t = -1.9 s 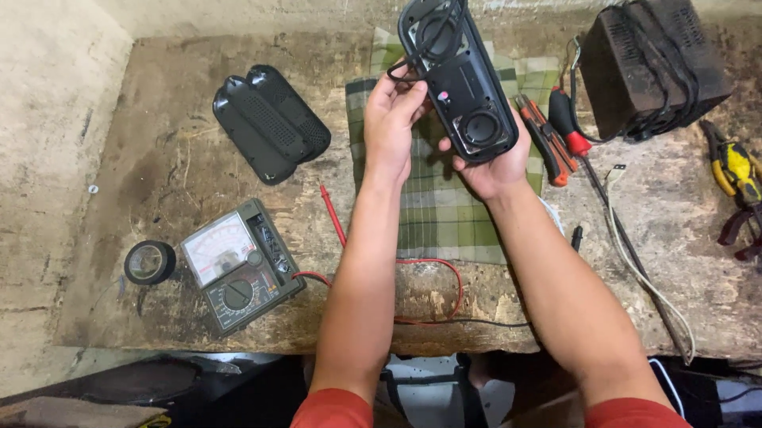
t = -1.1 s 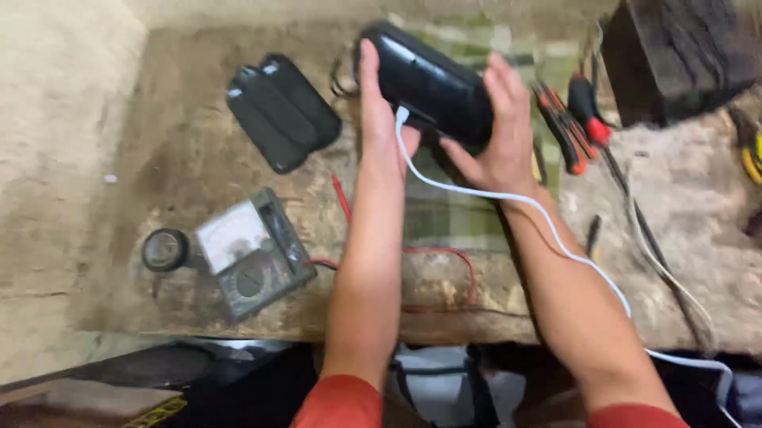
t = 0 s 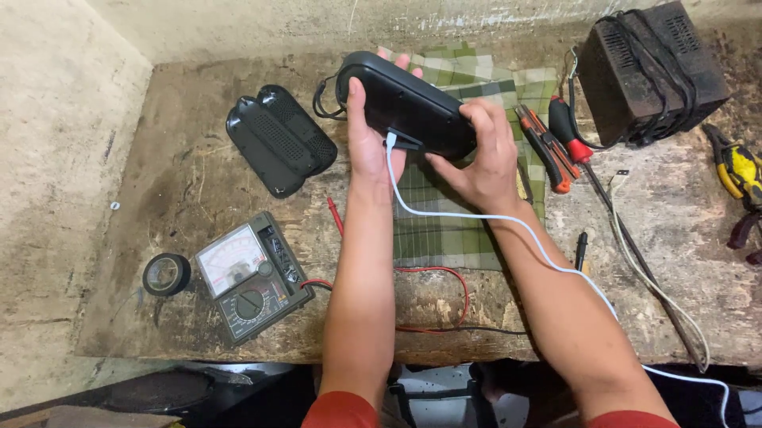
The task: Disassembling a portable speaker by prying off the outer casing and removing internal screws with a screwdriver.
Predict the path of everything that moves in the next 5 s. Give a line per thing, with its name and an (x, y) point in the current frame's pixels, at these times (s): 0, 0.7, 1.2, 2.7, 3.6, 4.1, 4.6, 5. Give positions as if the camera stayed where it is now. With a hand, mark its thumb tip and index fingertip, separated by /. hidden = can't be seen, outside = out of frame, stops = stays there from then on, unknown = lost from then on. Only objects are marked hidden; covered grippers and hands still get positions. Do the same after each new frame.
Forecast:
black portable speaker: (408, 105) (443, 78) (463, 79) (443, 106) (434, 98) (423, 100) (433, 106) (419, 103)
left hand: (353, 83)/(385, 55) (358, 82)/(382, 53) (413, 88)/(392, 61) (404, 79)/(432, 82) (387, 77)/(365, 92) (369, 77)/(366, 97) (361, 88)/(374, 81) (357, 85)/(402, 62)
right hand: (429, 150)/(465, 111) (473, 125)/(461, 97) (508, 113)/(449, 116) (521, 97)/(502, 96) (498, 97)/(472, 105) (492, 98)/(449, 107) (513, 101)/(479, 95) (483, 105)/(468, 96)

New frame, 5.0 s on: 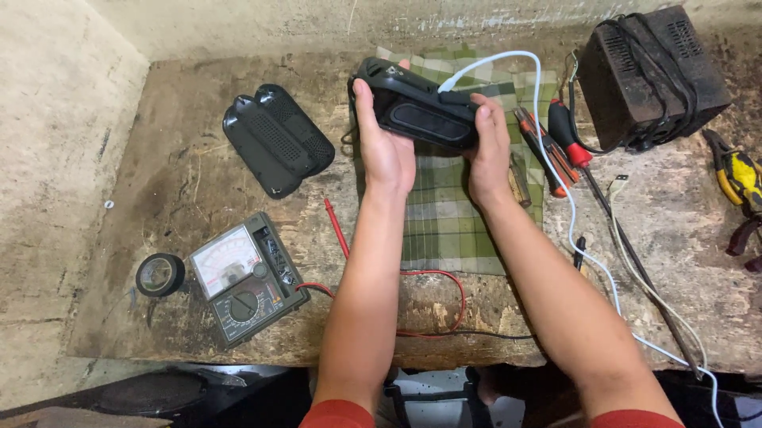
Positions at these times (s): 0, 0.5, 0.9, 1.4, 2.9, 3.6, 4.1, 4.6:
black portable speaker: (419, 106) (410, 111) (429, 105) (448, 95) (417, 111) (411, 132) stops
yellow and black screwdriver: (743, 174) (743, 174) (743, 174) (743, 174) (743, 174) outside (540, 8) (472, 83)
left hand: (356, 87)/(402, 63) (358, 89)/(396, 70) (353, 87)/(394, 62) (418, 84)/(414, 58) (392, 84)/(421, 75) (349, 84)/(394, 76) (353, 75)/(392, 83) (354, 75)/(396, 80)
right hand: (484, 109)/(469, 99) (462, 122)/(453, 102) (455, 123)/(463, 101) (478, 114)/(474, 140) (570, 186)/(565, 171) outside (545, 28)/outside (485, 105)/(518, 77)

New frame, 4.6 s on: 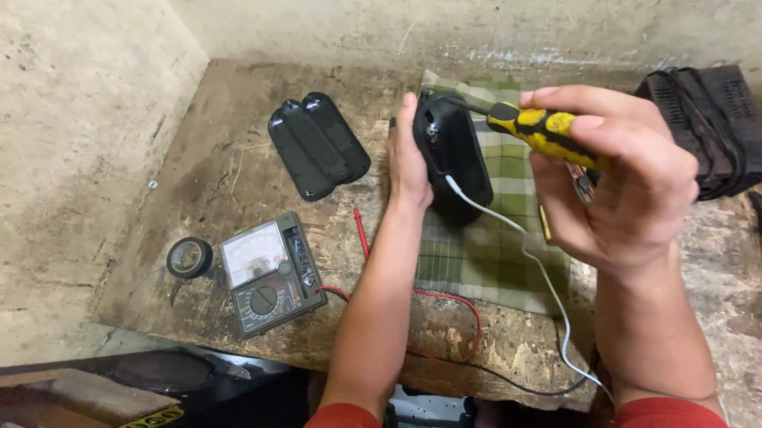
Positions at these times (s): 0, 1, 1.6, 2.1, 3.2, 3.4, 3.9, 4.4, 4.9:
black portable speaker: (451, 155) (446, 156) (453, 157) (451, 152) (455, 148) (453, 150) (469, 154) (461, 156) (459, 149)
yellow and black screwdriver: (530, 125) (508, 146) (492, 140) (577, 151) (569, 121) (607, 101) (625, 100) (634, 150) (566, 146)
left hand: (406, 98)/(444, 107) (407, 101)/(450, 112) (415, 100)/(444, 104) (405, 99)/(439, 99) (433, 103)/(455, 101) (432, 107)/(465, 105) (456, 116)/(442, 99) (459, 118)/(441, 103) (443, 103)/(442, 94)
right hand: (540, 147)/(582, 129) (519, 172)/(513, 164) (510, 165)/(485, 147) (568, 155)/(578, 133) (564, 124)/(576, 98) (610, 103)/(626, 79) (634, 99)/(653, 75) (662, 137)/(700, 116) (587, 135)/(636, 115)

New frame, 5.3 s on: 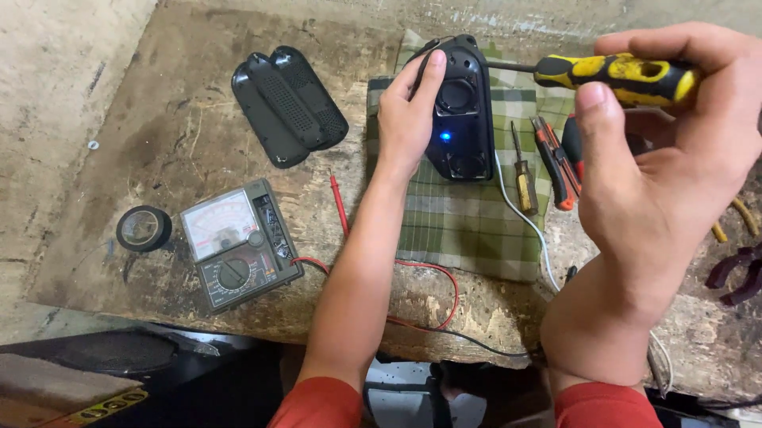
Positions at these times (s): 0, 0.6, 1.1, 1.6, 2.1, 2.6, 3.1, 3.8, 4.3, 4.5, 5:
black portable speaker: (458, 113) (465, 114) (466, 119) (466, 120) stops
yellow and black screwdriver: (595, 74) (527, 106) (539, 107) (539, 94) (541, 109) (550, 105) (565, 94) (541, 93) (555, 88) (560, 95) (565, 83)
left hand: (439, 57)/(445, 51) (447, 61)/(443, 59) (450, 67)/(435, 57) (466, 77)/(442, 47) (420, 67)/(448, 49) (419, 66)/(453, 52) (428, 70)/(449, 51) (416, 67)/(438, 51) (423, 67)/(442, 52) (428, 68)/(447, 53) (429, 63)/(447, 49)
right hand: (599, 76)/(643, 49) (531, 127)/(528, 104) (539, 121)/(552, 90) (541, 110)/(553, 76) (533, 116)/(554, 98) (527, 108)/(582, 70) (588, 80)/(607, 65) (555, 109)/(558, 79) (570, 83)/(599, 76) (563, 113)/(577, 83) (589, 70)/(612, 68)

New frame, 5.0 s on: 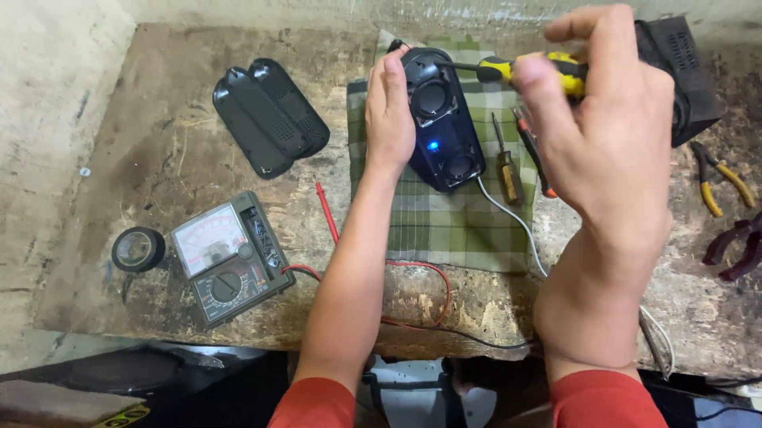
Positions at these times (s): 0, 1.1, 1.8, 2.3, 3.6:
black portable speaker: (439, 120) (449, 136) stops
yellow and black screwdriver: (512, 73) hidden hidden (581, 70) (608, 63)
left hand: (389, 63)/(411, 46) (462, 78)/(414, 38) (469, 85)/(420, 46) stops
right hand: (532, 58)/(556, 54) (481, 82)/(483, 73) (490, 76)/(495, 89) (475, 61)/(490, 91) (489, 59)/(497, 66)

